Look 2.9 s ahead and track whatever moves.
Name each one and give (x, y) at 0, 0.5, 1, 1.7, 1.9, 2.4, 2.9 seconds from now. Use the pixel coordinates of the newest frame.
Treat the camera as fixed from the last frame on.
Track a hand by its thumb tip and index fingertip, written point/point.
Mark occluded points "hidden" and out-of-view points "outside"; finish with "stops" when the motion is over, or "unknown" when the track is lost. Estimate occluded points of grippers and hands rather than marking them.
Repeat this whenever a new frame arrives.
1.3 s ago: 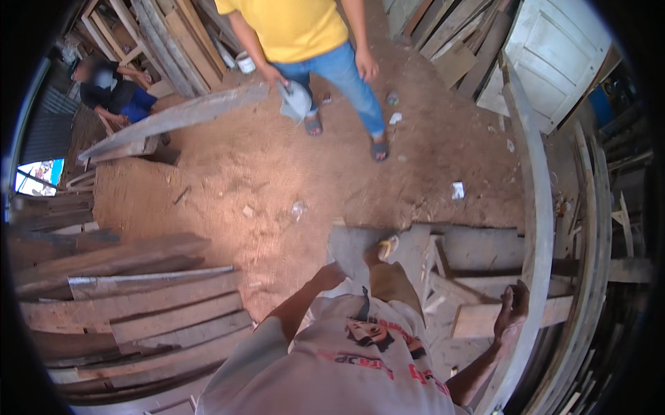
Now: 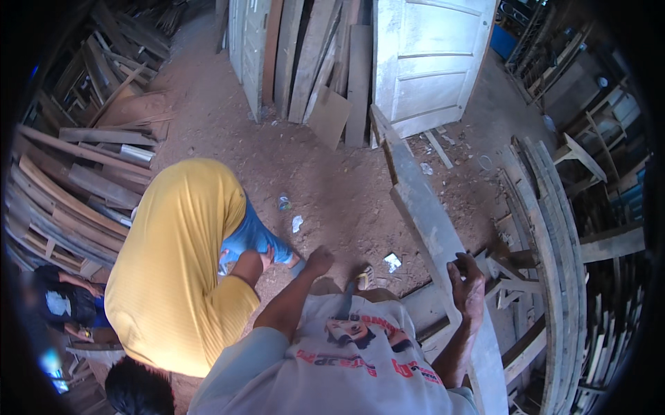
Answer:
long grey wooden plank: (476, 342) (467, 282) (449, 190) (455, 191) (464, 196) (452, 214) (496, 241)
left hand: (336, 257)/(331, 254) (322, 208)/(317, 210) (309, 166)/(305, 170) (291, 132)/(289, 133) (304, 113)/(303, 114) (347, 92)/(343, 93) (378, 86)/(373, 86)
right hand: (451, 268)/(460, 257) (426, 206)/(434, 197) (401, 143)/(411, 144) (377, 114)/(385, 116) (376, 116)/(383, 121) (397, 126)/(397, 139) (438, 151)/(440, 158)

